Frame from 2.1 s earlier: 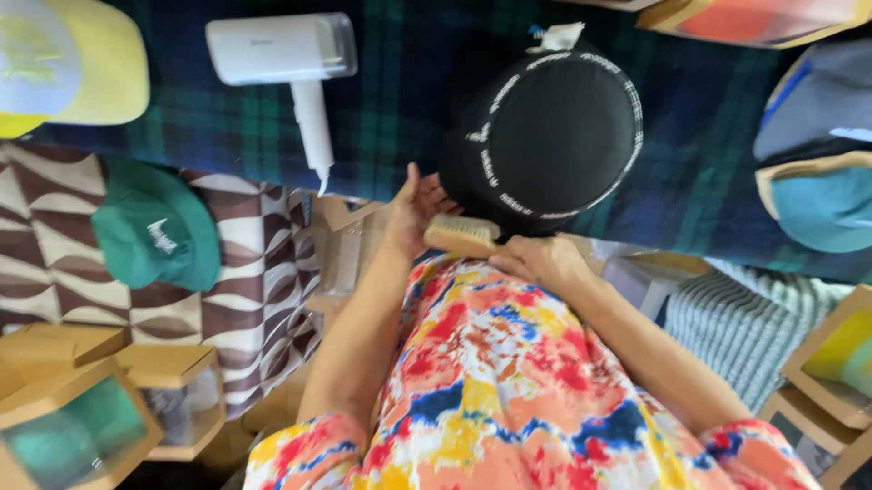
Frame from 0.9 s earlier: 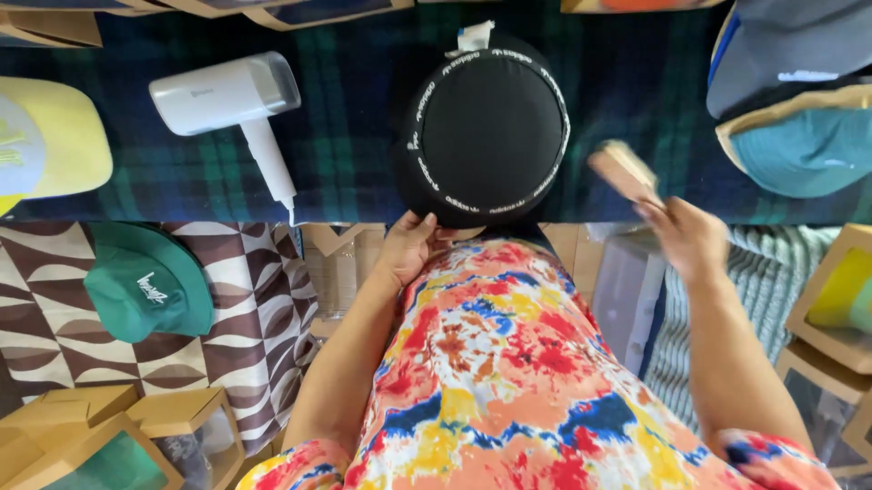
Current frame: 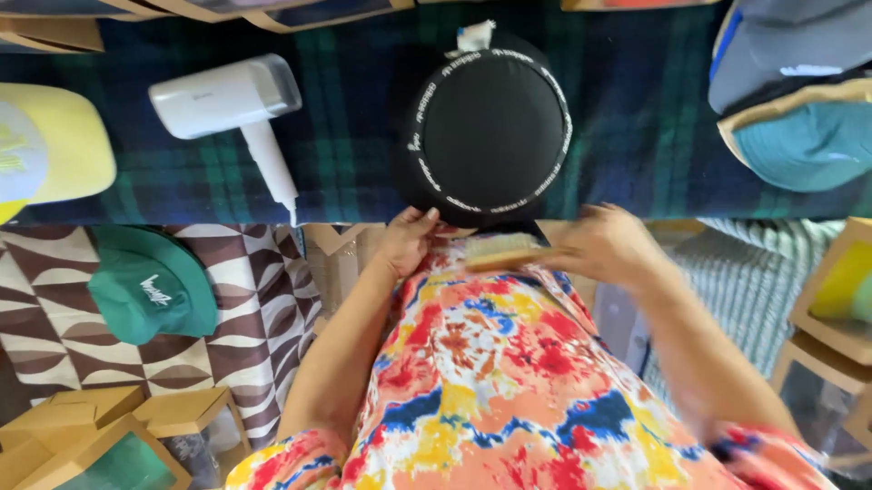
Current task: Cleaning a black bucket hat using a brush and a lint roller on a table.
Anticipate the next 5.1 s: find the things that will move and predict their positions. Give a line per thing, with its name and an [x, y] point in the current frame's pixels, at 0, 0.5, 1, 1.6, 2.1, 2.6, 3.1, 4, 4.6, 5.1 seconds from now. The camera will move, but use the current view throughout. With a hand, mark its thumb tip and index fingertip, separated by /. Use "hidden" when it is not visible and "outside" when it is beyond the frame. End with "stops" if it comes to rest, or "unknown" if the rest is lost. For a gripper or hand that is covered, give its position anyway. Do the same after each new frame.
wooden bristle brush: [508, 255] [492, 251] [524, 233] [617, 200] [638, 199] [563, 172] [493, 211] [582, 15] [607, 126] [607, 94]
left hand: [439, 217]/[437, 221] [438, 215]/[438, 212] [417, 209]/[417, 211] [424, 202]/[422, 212] [450, 213]/[450, 212] [435, 220]/[430, 225] [470, 211]/[430, 178] [404, 188]/[400, 167] [408, 151]/[412, 132] [514, 160]/[514, 132]
right hand: [550, 265]/[566, 254] [542, 248]/[565, 244] [552, 247]/[568, 245] [622, 231]/[663, 252] [648, 217]/[674, 227] [565, 203]/[554, 220] [554, 213]/[558, 212] [592, 83]/[627, 102] [602, 187]/[617, 194] [600, 126]/[578, 163]

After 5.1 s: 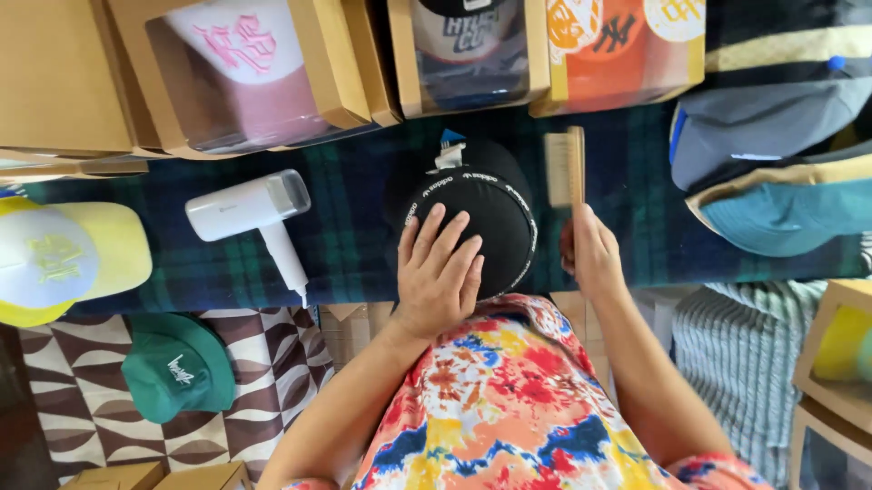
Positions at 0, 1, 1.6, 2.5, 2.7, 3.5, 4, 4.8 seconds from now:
wooden bristle brush: [570, 173] [558, 182] [502, 153] [379, 193] [406, 180] [397, 257] [370, 264] [402, 303]
left hand: [479, 254]/[477, 230] [552, 243]/[538, 193] [477, 150]/[474, 146] [361, 210]/[366, 199] [385, 222]/[383, 198] [400, 286]/[393, 272] [389, 293]/[383, 280] [423, 340]/[415, 306]
right hand: [566, 201]/[553, 232] [548, 243]/[551, 232] [476, 260]/[475, 252] [474, 252]/[476, 245] [473, 243]/[476, 233] [460, 228]/[463, 186] [459, 230]/[461, 190] [451, 329]/[451, 305]

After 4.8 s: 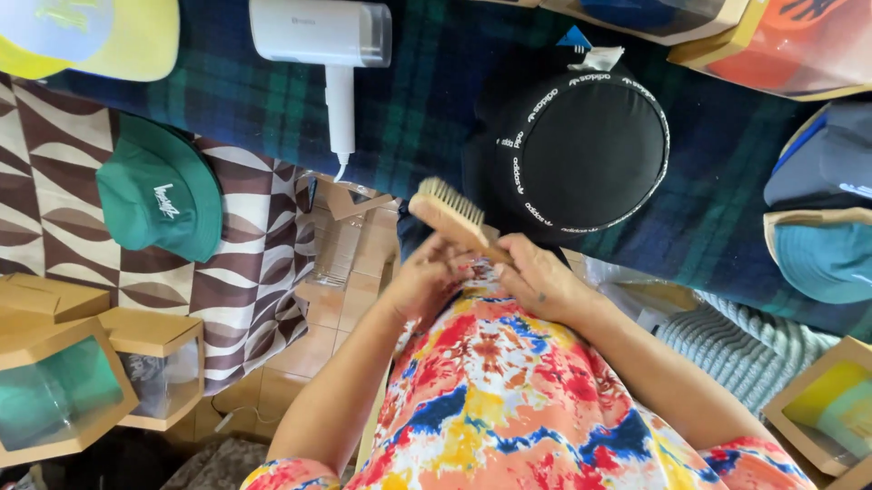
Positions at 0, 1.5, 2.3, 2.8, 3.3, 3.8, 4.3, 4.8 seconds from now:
wooden bristle brush: [454, 220] [491, 243] [623, 244] [628, 196] [705, 137] [629, 118] [593, 130] [636, 137]
left hand: [462, 265]/[464, 229] [470, 200]/[472, 198] [488, 213]/[490, 207] [520, 182]/[519, 165] [600, 214]/[600, 199] [470, 169]/[466, 164] [453, 171]/[451, 164] [484, 167]/[495, 156]
right hand: [499, 264]/[503, 242] [533, 270]/[550, 270] [655, 264]/[675, 269] [625, 237]/[602, 252] [686, 195]/[669, 211] [666, 171]/[676, 170] [645, 165]/[675, 170] [674, 190]/[680, 194]

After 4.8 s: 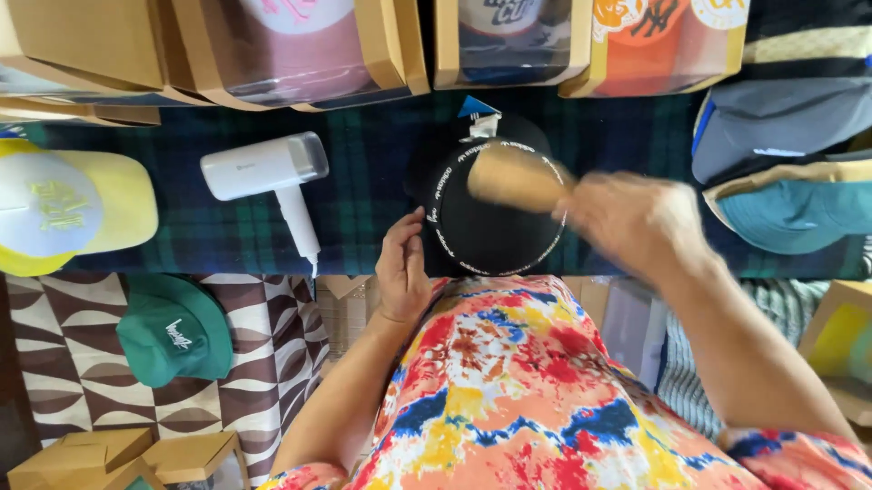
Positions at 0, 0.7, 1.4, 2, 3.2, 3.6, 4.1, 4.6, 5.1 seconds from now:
wooden bristle brush: [523, 182] [503, 225] [571, 158] [516, 142] [549, 238] [554, 177] [556, 117] [561, 94] [491, 120]
left hand: [412, 240]/[418, 228] [433, 233]/[430, 199] [431, 233]/[428, 199] [432, 235]/[427, 201] [435, 233]/[432, 198] [502, 231]/[502, 199] [497, 230]/[504, 199] [580, 159]/[551, 103] [471, 128]/[478, 121]
right hand: [567, 217]/[577, 217] [549, 244]/[568, 248] [602, 183]/[625, 196] [557, 155]/[600, 167] [591, 242]/[610, 250] [579, 205]/[563, 235] [577, 154]/[575, 185] [542, 174]/[545, 157] [511, 214]/[508, 203]

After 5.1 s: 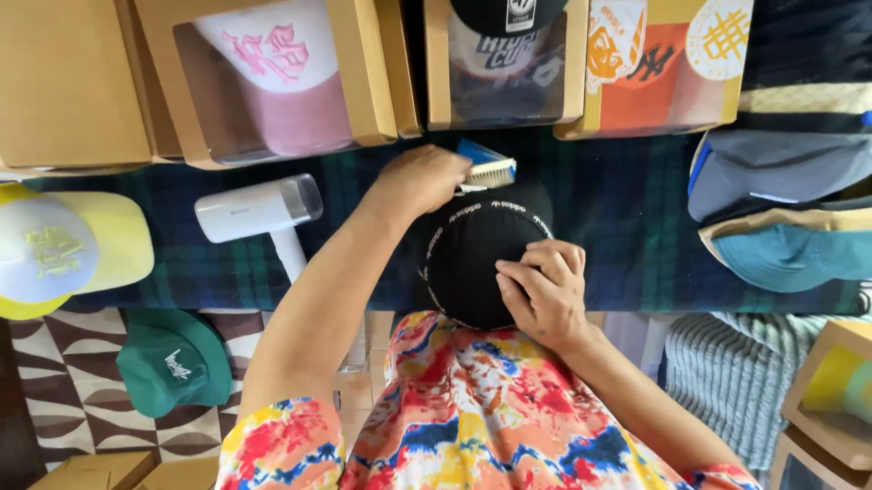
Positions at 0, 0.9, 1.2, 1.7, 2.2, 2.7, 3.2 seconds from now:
wooden bristle brush: [485, 170] [406, 213] [408, 218] [411, 215] [389, 270] [378, 285] [635, 309]
left hand: [465, 179]/[472, 169] [388, 233]/[397, 209] [390, 244]/[390, 218] [387, 243]/[397, 218] [396, 306]/[380, 280] [407, 323]/[409, 305] [356, 337]/[363, 327]
right hand: [502, 274]/[500, 264] [504, 269]/[504, 259] [502, 268]/[504, 256] [508, 267]/[517, 242] [504, 262]/[513, 236] [421, 370]/[427, 330] [656, 338]/[651, 344]

